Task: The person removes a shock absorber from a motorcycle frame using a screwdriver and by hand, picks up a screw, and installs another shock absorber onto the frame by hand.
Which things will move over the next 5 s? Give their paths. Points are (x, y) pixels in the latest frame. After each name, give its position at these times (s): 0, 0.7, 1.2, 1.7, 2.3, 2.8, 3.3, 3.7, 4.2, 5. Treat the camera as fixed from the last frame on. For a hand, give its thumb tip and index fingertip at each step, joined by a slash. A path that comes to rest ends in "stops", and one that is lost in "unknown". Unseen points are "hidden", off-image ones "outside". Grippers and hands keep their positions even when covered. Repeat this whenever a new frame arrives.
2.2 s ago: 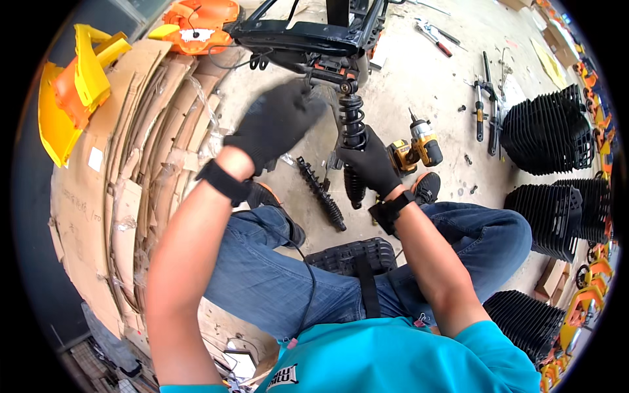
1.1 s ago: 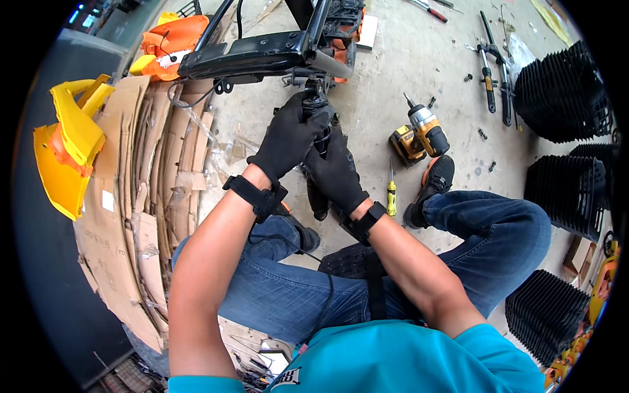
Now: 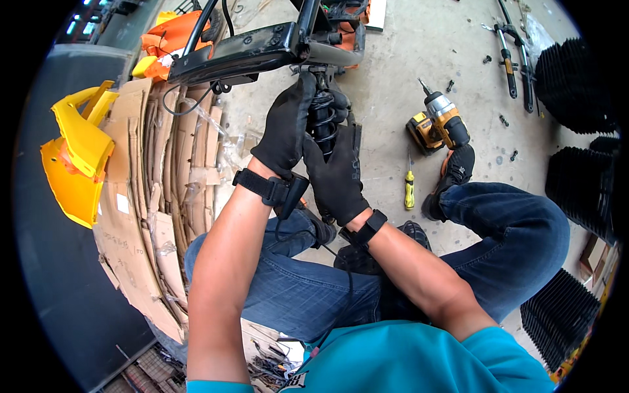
black coil shock absorber: (323, 145) (324, 131) (350, 94) (363, 88) (350, 139) (360, 145) (360, 143) (351, 143) (350, 84) (340, 135)
left hand: (305, 73)/(333, 85) (301, 76)/(333, 78) (348, 88)/(358, 97) (353, 89)/(354, 102) (325, 97)/(344, 93) (341, 106)/(364, 99) (343, 101)/(362, 94) (330, 98)/(357, 99) (340, 93)/(340, 102) (324, 88)/(337, 88)
right hand: (305, 142)/(319, 133) (308, 139)/(326, 124) (334, 142)/(340, 122) (349, 151)/(354, 132) (343, 168)/(343, 154) (352, 161)/(355, 153) (351, 160)/(355, 145) (334, 163)/(335, 151) (330, 166)/(334, 146) (317, 150)/(326, 134)

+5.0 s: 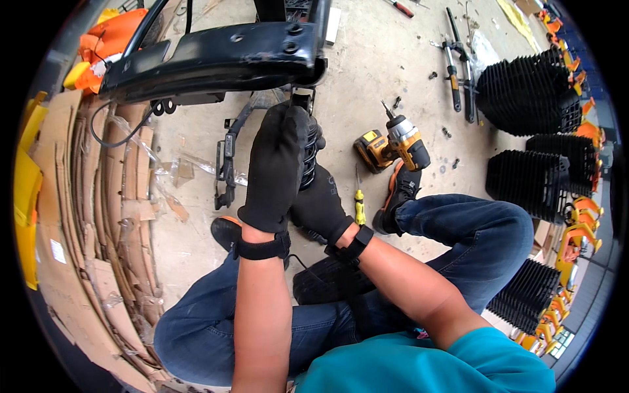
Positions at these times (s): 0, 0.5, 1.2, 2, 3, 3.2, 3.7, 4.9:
black coil shock absorber: (309, 167) (293, 162) (279, 157) (297, 161) (299, 158) (295, 155) (306, 159) (302, 168)
left hand: (298, 114)/(308, 113) (275, 98)/(296, 97) (256, 102)/(272, 92) (288, 115)/(286, 100) (287, 98)/(302, 96) (289, 98)/(300, 98) (293, 100)/(305, 94) (287, 93)/(305, 107)
right hand: (278, 184)/(286, 163) (270, 178)/(273, 163) (251, 180)/(247, 160) (261, 181)/(265, 158) (273, 167)/(276, 145) (266, 171)/(274, 146) (333, 187)/(338, 187) (355, 234)/(340, 215)

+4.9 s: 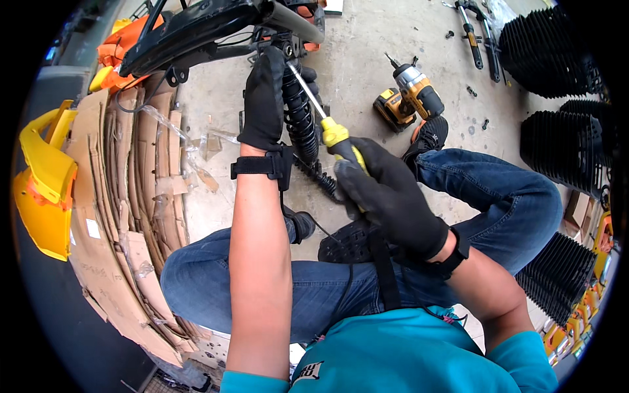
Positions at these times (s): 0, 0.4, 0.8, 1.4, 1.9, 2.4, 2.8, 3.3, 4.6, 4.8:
black coil shock absorber: (300, 116) (289, 102) (296, 116) (285, 98) (290, 105) (295, 111) (295, 110) (295, 111) (299, 109) (305, 101)
yellow-handled screwdriver: (334, 136) (310, 134) (338, 120) (311, 126) (314, 109) (326, 106) (330, 103) (336, 101) (385, 134) (387, 127)
left hand: (272, 50)/(297, 62) (263, 53)/(293, 65) (263, 54)/(296, 66) (264, 54)/(294, 68) (260, 54)/(299, 72) (263, 57)/(295, 68) (267, 56)/(294, 63) (266, 55)/(293, 63) (271, 59)/(298, 68) (283, 55)/(307, 70)
right hand: (342, 165)/(334, 153) (307, 152)/(299, 165) (369, 128)/(331, 148) (311, 138)/(300, 162) (308, 127)/(308, 145) (326, 133)/(326, 139) (329, 133)/(331, 126) (338, 134)/(340, 131) (392, 156)/(395, 150) (384, 145)/(383, 145)

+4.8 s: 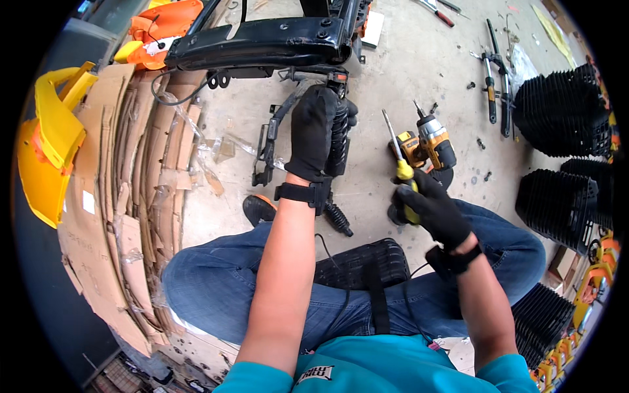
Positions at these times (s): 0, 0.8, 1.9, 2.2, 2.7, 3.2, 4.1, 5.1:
black coil shock absorber: (338, 136) (292, 126) (315, 105) (318, 108) (309, 119) (296, 127) (298, 152) (311, 181)
yellow-handled screwdriver: (405, 173) (366, 207) stops
left hand: (328, 87)/(345, 106) (335, 93)/(344, 93) (357, 99)/(343, 85) (354, 104)/(341, 86) (350, 111)/(344, 99) (350, 112)/(344, 109) (344, 106)/(341, 94) (291, 159)/(285, 162)
right hand: (400, 189)/(397, 188) (357, 179)/(364, 164) (339, 145)/(346, 123) (338, 140)/(342, 119) (340, 148)/(344, 131) (325, 160)/(326, 151) (312, 156)/(316, 154) (315, 170)/(323, 166)

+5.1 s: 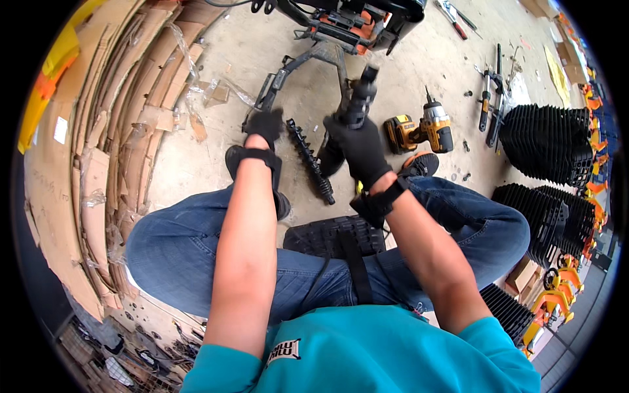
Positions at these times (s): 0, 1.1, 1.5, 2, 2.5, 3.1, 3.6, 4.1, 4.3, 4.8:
black coil shock absorber: (351, 118) (352, 169) (351, 167) (353, 190) (356, 175) stops
black coil shock absorber: (310, 162) (321, 136) (547, 95) (393, 69) (510, 60) (370, 54) (356, 67) (362, 72) (361, 72) (351, 69)
left hand: (290, 116)/(281, 118) (305, 151)/(302, 137) (352, 125)/(343, 105) (377, 112)/(364, 97) (375, 107)/(361, 95) (371, 105)/(359, 93) (384, 99)/(374, 88) (379, 98)/(376, 92) (378, 100)/(374, 94) (370, 111)/(365, 101)
right hand: (329, 122)/(335, 121) (342, 163)/(350, 167) (341, 165)/(345, 161) (342, 166)/(348, 160) (354, 136)/(362, 142) (381, 59)/(373, 54) (410, 59)/(387, 56) (408, 56)/(392, 50) (408, 57)/(388, 52) (393, 66)/(376, 63)

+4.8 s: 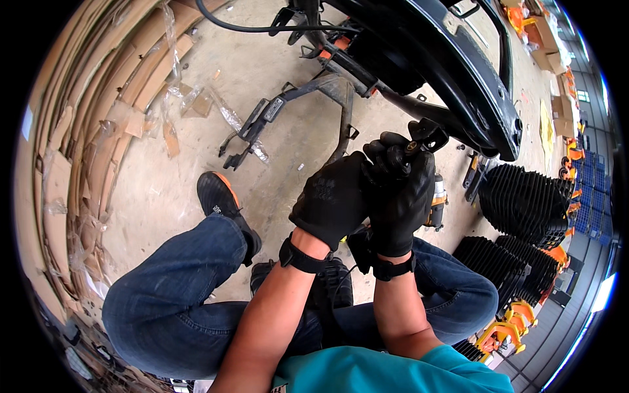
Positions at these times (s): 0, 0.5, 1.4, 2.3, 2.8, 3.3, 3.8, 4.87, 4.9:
black coil shock absorber: (385, 169) (383, 174) (362, 170) (336, 198) (339, 196) (331, 191) (331, 204) (346, 203) (348, 202)
left hand: (373, 181)/(369, 167) (384, 187)/(375, 177) (373, 190)/(364, 180) (365, 183)/(353, 180) (495, 75)/(470, 22) (499, 55)/(446, 42) (505, 103)/(461, 87) (512, 100)/(501, 77) (514, 108)/(504, 86)
right hand: (423, 156)/(401, 136) (412, 154)/(412, 131) (375, 176)/(361, 137) (294, 263)/(295, 241) (296, 267)/(296, 246) (286, 262)/(290, 241) (284, 281)/(285, 258) (302, 274)/(306, 252) (303, 272)/(307, 250)

